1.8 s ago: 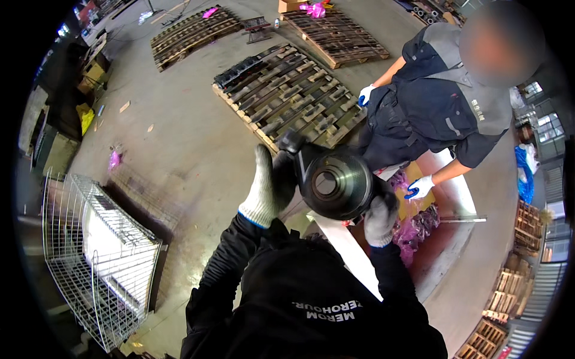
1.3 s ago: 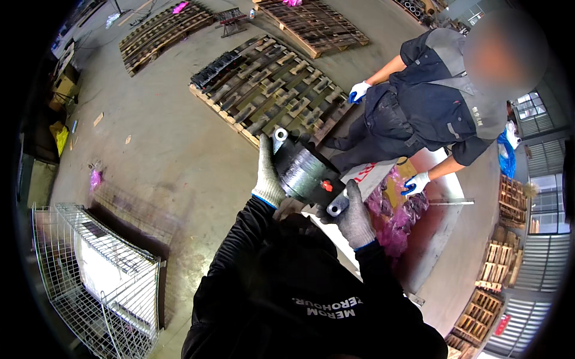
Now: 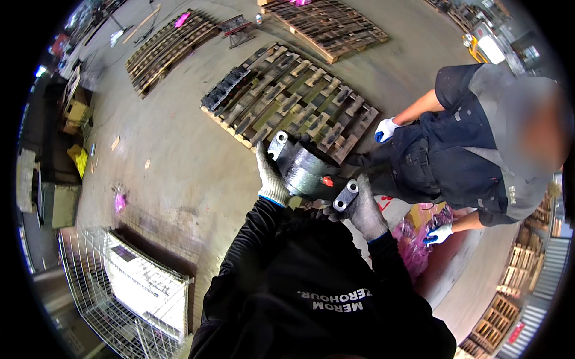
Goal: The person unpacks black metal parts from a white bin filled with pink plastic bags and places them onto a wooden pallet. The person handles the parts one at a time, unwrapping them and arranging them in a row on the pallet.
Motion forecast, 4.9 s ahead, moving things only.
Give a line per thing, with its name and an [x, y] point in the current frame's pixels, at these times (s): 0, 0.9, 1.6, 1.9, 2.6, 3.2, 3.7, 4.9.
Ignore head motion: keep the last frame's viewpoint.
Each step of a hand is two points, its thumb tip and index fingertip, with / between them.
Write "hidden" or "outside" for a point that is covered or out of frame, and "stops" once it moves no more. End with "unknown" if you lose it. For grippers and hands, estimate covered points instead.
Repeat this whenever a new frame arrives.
black metal bearing housing: [311, 172] [294, 166] [296, 165] [298, 165] [293, 155] [294, 147] [300, 155] [304, 161]
left hand: [261, 142]/[295, 135] [255, 131]/[286, 128] [265, 133]/[282, 125] [274, 140]/[282, 127] [254, 111]/[292, 124] [251, 112]/[283, 102] [266, 126]/[280, 120] [296, 119]/[320, 111]
right hand: [362, 175]/[332, 187] [353, 171]/[315, 181] [341, 173]/[316, 182] [343, 171]/[325, 178] [321, 182]/[331, 153] [335, 179]/[319, 184] [329, 195]/[323, 196] [301, 211]/[292, 194]

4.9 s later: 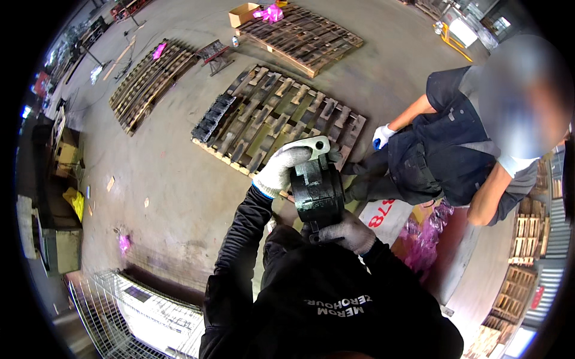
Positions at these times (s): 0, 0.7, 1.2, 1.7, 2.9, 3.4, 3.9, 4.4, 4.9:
black metal bearing housing: [317, 190] [326, 191] [338, 190] [351, 192] [340, 187] [307, 166] [285, 162] [291, 156] [272, 95]
left hand: [306, 154]/[325, 141] [281, 142]/[310, 146] [285, 139]/[320, 143] [306, 136]/[332, 143] [295, 136]/[326, 141] [288, 131]/[302, 133] [211, 150]/[204, 152] [194, 140]/[190, 140] [207, 143]/[204, 147]
right hand: [321, 236]/[309, 221] [336, 223]/[327, 218] [356, 202]/[335, 209] [377, 192]/[339, 205] [354, 216]/[337, 214] [317, 209]/[309, 200] [312, 180]/[307, 180] [314, 180]/[309, 181] [289, 115]/[287, 119]

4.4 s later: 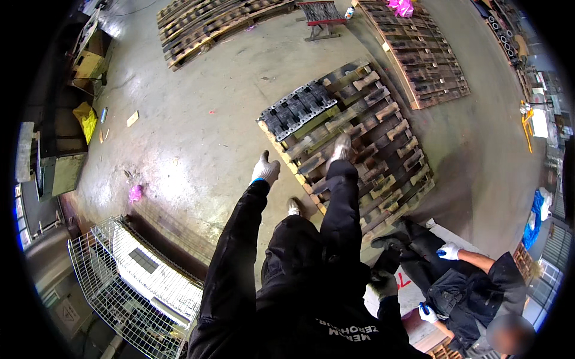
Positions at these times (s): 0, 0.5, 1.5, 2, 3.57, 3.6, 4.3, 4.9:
black metal bearing housing: [385, 265] [392, 162] [330, 87] stops
left hand: [276, 165]/[266, 153] [289, 168]/[279, 163] [312, 153]/[307, 154] [314, 151]/[311, 152] [246, 178]/[246, 177] [237, 187]/[237, 186] [221, 248]/[220, 246] [173, 231]/[172, 226]
right hand: [382, 273]/[377, 269] [391, 183]/[386, 184] [339, 103]/[342, 103] [337, 105]/[346, 93] [328, 138]/[331, 137] [320, 140]/[322, 138] [262, 140]/[272, 130] [258, 160]/[271, 153]

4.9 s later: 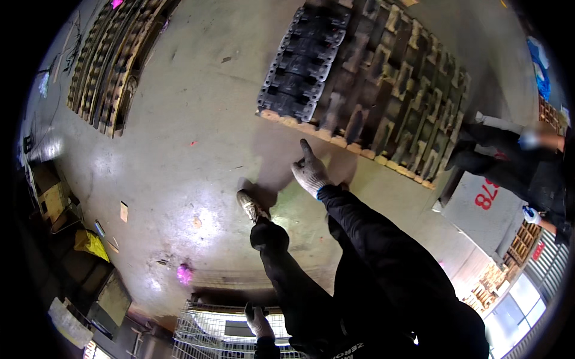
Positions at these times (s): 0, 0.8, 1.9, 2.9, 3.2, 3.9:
left hand: [258, 307]/[251, 301] [205, 286]/[203, 280] [192, 251]/[192, 237] [178, 282]/[177, 267] [139, 273]/[140, 261] [130, 271]/[135, 271]
right hand: [297, 164]/[305, 143] [259, 125]/[271, 106] [319, 275]/[320, 267] [314, 275]/[320, 264] [263, 231]/[279, 215] [249, 124]/[267, 108]

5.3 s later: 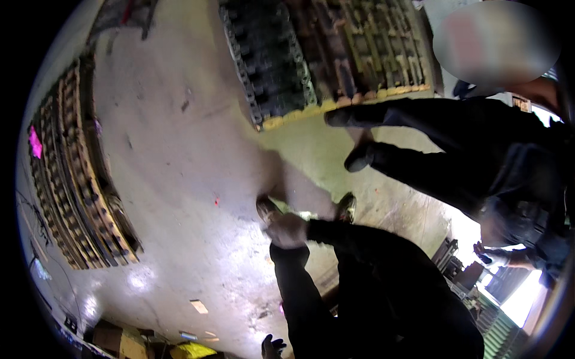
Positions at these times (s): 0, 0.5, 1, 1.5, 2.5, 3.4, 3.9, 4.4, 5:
left hand: [269, 342]/[270, 336] [275, 327]/[269, 316] [257, 318]/[251, 309] [271, 303]/[269, 297] [341, 220]/[323, 167] [254, 271]/[245, 249] [279, 247]/[260, 216] [297, 224]/[294, 213] [258, 264]/[249, 248]
right hand: [271, 234]/[272, 233] [336, 299]/[332, 292] [398, 286]/[394, 286] [385, 296]/[383, 297] [388, 309]/[386, 304] [378, 312]/[376, 307] [371, 312]/[368, 308] [376, 309]/[374, 304] [381, 307]/[377, 302]

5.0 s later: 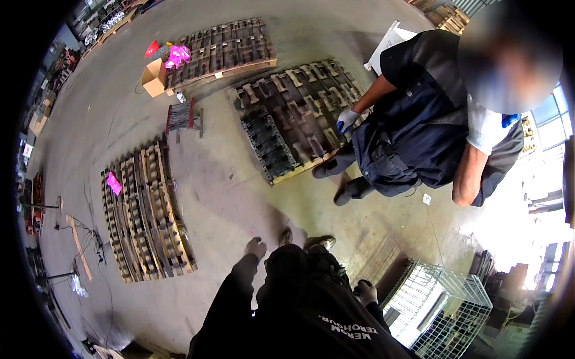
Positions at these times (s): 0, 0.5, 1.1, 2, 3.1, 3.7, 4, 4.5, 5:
left hand: [270, 243]/[267, 239] [282, 190]/[276, 182] [247, 262]/[249, 261] [174, 191]/[176, 190] [191, 127]/[193, 131] [183, 150]/[182, 155] stops
right hand: [364, 283]/[362, 282] [365, 286]/[363, 285] [356, 256]/[354, 257] [259, 164]/[267, 160] [249, 138]/[258, 144] [252, 135]/[262, 143] [240, 138]/[246, 143] [230, 153]/[235, 160] [263, 146]/[274, 152]

